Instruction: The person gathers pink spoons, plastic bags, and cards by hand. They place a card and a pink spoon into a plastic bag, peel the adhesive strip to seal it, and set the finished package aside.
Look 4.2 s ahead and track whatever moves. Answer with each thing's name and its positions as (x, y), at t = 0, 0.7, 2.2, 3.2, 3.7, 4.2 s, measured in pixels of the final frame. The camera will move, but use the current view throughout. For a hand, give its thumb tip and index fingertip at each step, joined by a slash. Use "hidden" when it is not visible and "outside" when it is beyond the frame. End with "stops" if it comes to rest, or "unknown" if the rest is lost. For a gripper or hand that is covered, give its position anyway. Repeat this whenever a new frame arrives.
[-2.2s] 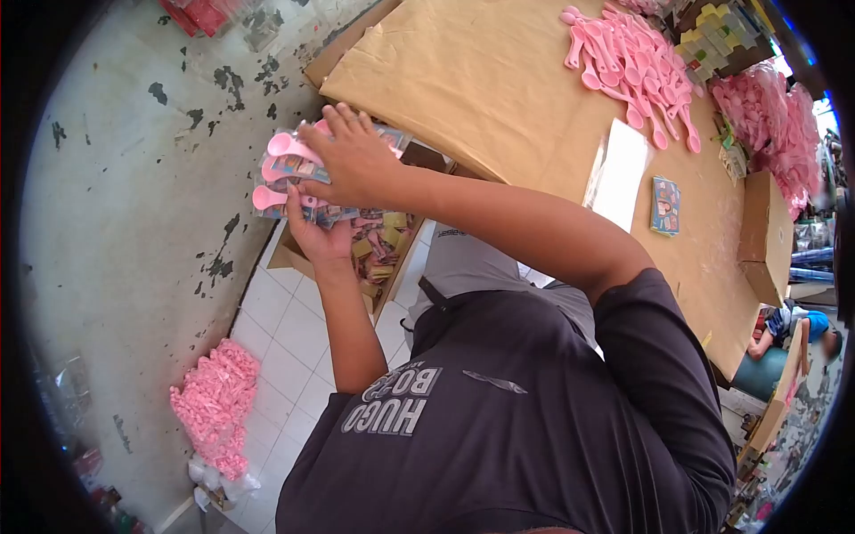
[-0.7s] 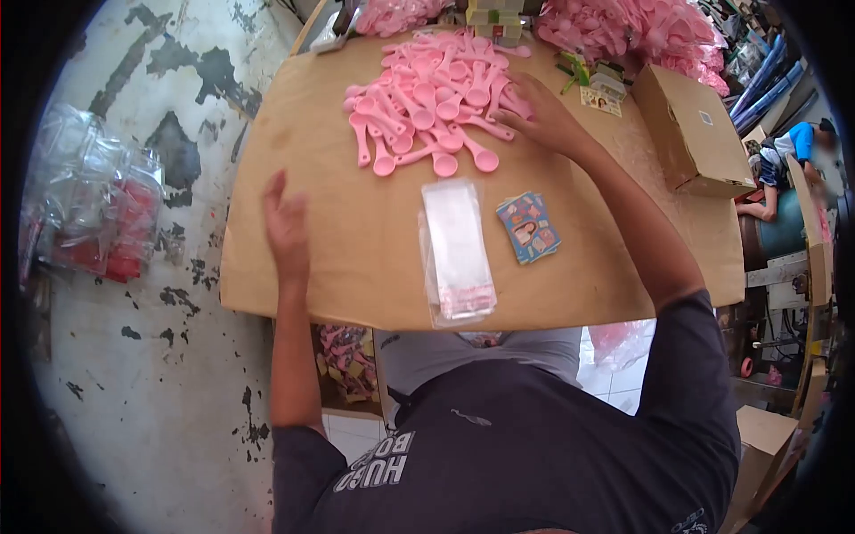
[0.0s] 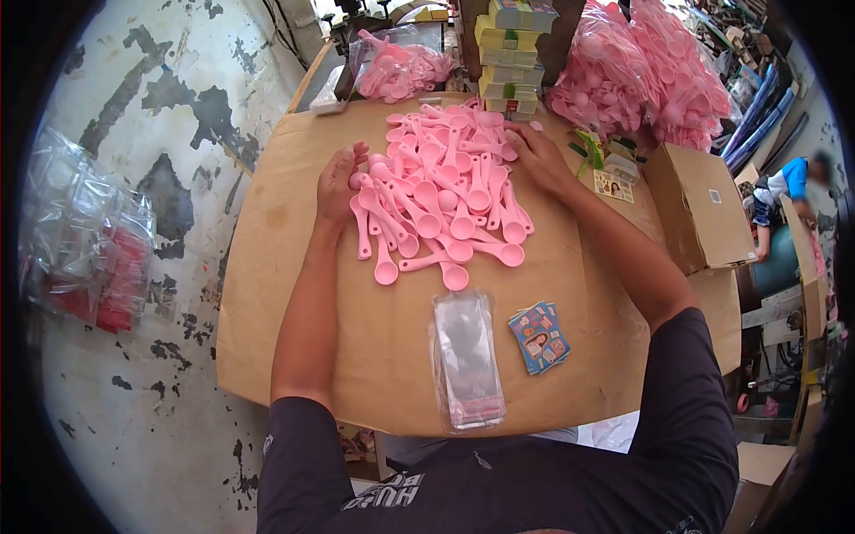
pile of loose pink spoons: (441, 184) (441, 187) (432, 207) stops
left hand: (348, 147)/(363, 140) (347, 146)/(357, 141) (335, 144)/(347, 134) (331, 144)/(342, 135) (327, 142)/(339, 137) unknown
right hand: (509, 135)/(509, 125) (465, 112)/(471, 104) (367, 129)/(373, 134) (502, 132)/(497, 127) (539, 183)/(551, 149) (589, 304)/(604, 250)

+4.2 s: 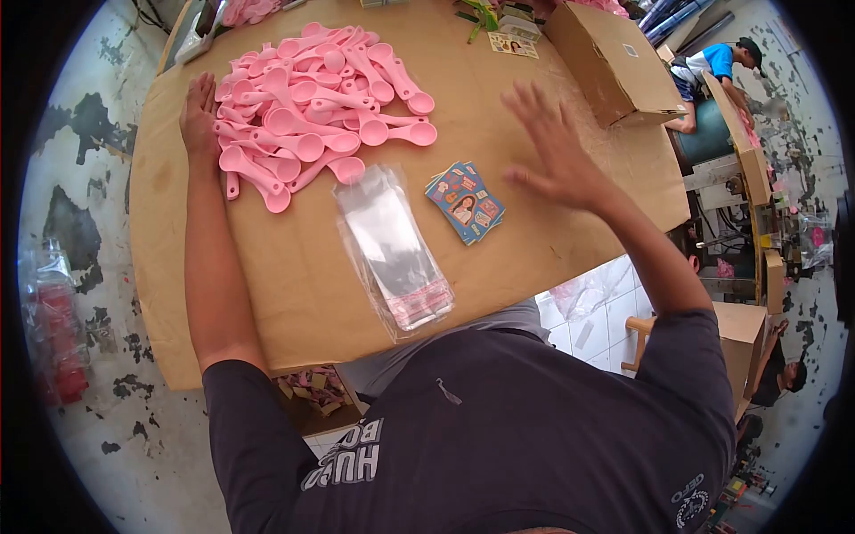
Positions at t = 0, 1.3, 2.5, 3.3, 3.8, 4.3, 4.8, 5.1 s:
yellow picture card: (513, 44) (513, 44) (513, 44) (513, 44) (523, 54) (538, 52) (517, 52) (532, 33)
right hand: (512, 153)/(516, 91) (480, 84)/(471, 50) (535, 176)/(529, 125) (511, 67)/(515, 50) (537, 52)/(533, 37) (541, 45)/(537, 32) (524, 52)/(516, 46) (555, 34)/(545, 25)

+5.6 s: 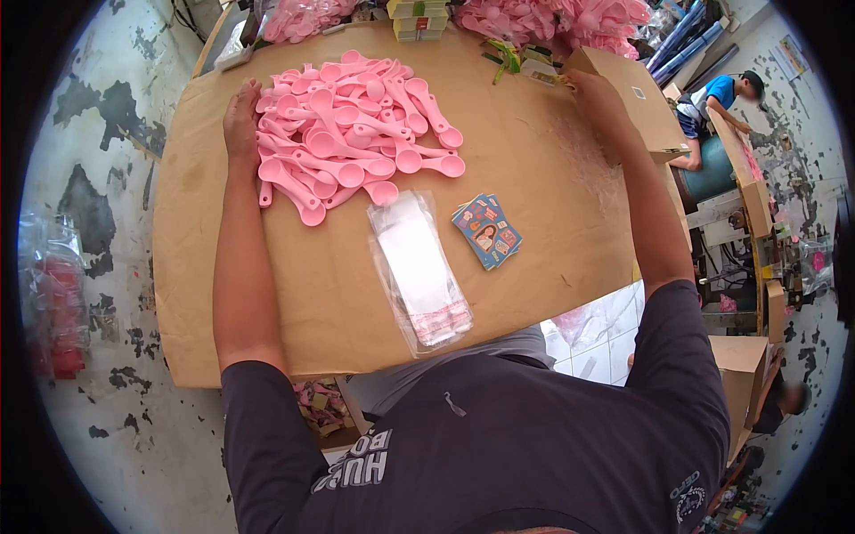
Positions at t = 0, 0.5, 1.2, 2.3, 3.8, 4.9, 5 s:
yellow picture card: (553, 79) (553, 94) (575, 93) (549, 123) (563, 107) stops
right hand: (579, 86)/(564, 74) (562, 94)/(552, 86) (585, 93)/(579, 88) (553, 105)/(560, 100) (451, 57)/(452, 44) (414, 33)/(395, 38) (402, 45)/(390, 48)

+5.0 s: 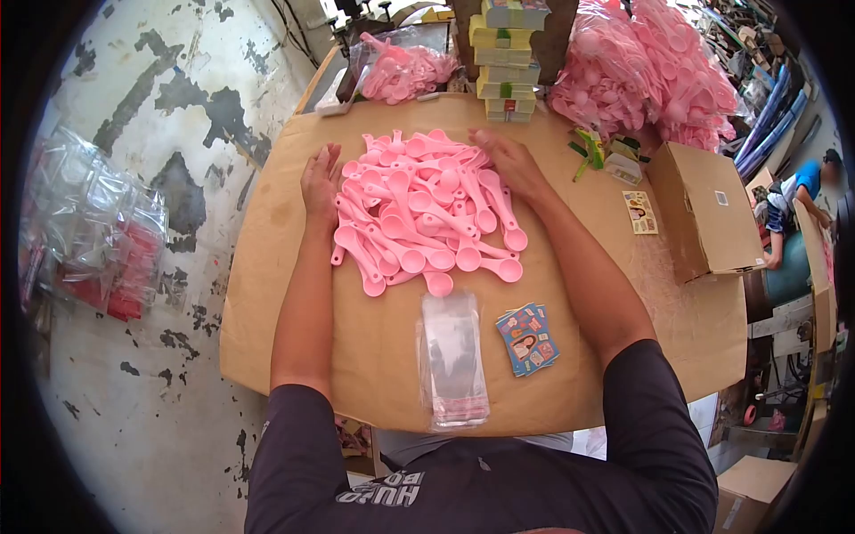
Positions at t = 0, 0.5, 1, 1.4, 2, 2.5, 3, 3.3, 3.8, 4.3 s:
left hand: (320, 148)/(329, 141) (330, 148)/(338, 142) (343, 149)/(348, 145) (338, 149)/(345, 147) (344, 149)/(354, 148) (334, 147)/(346, 147) (334, 146)/(343, 143) (338, 148)/(346, 145) (361, 148)/(371, 138) (357, 144)/(360, 130)
right hand: (481, 134)/(474, 132) (471, 146)/(468, 141) (472, 152)/(471, 146) (478, 149)/(473, 142) (478, 151)/(472, 144) (478, 149)/(473, 143) (491, 132)/(489, 129) (492, 133)/(490, 129) (458, 154)/(454, 138) (459, 152)/(455, 134)

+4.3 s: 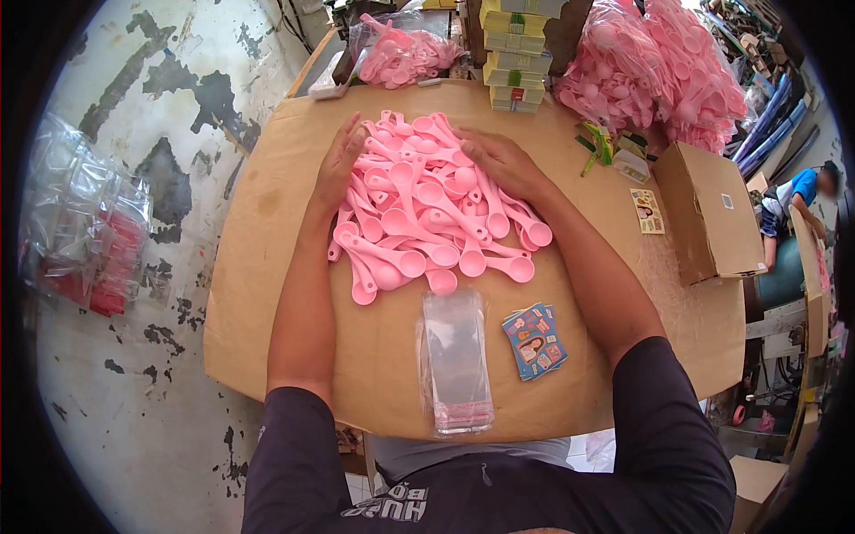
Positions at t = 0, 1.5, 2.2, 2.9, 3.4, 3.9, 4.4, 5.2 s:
pink plastic spoon: hidden (472, 120) (472, 120) (472, 120) (472, 120) (472, 120) (455, 99) (419, 58)
left hand: (355, 127)/(358, 113) (370, 138)/(366, 117) (365, 132)/(357, 116) (346, 126)/(357, 120) (347, 125)/(358, 119) (337, 126)/(350, 119) (333, 124)/(345, 120) (329, 122)/(351, 129)
right hand: (467, 140)/(461, 121) (473, 131)/(469, 124) (482, 122)/(473, 114) (483, 123)/(474, 103) (492, 114)/(486, 98) (477, 131)/(462, 102) (431, 101)/(442, 97) (396, 44)/(401, 54)

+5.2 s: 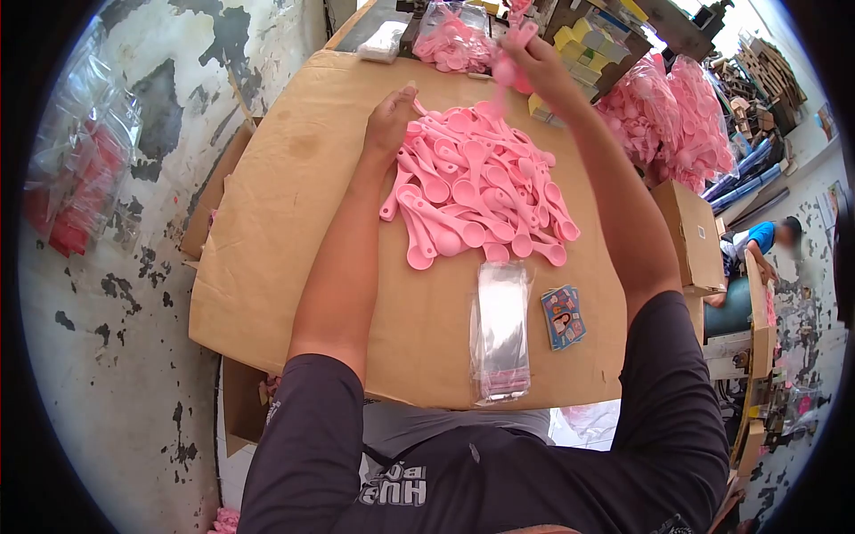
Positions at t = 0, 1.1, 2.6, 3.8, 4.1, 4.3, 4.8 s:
pink plastic spoon: (513, 56) (511, 83) hidden hidden hidden hidden hidden
left hand: (411, 81)/(419, 95) (394, 80)/(396, 81) (382, 84)/(394, 86) (361, 80)/(381, 81) (357, 80)/(378, 81) (355, 80)/(378, 81) (366, 85)/(359, 104)
right hand: (505, 38)/(498, 46) (507, 73)/(508, 66) (569, 118)/(557, 106) (585, 117)/(564, 107) (585, 117)/(563, 109) (586, 118)/(562, 110) (584, 119)/(570, 136)

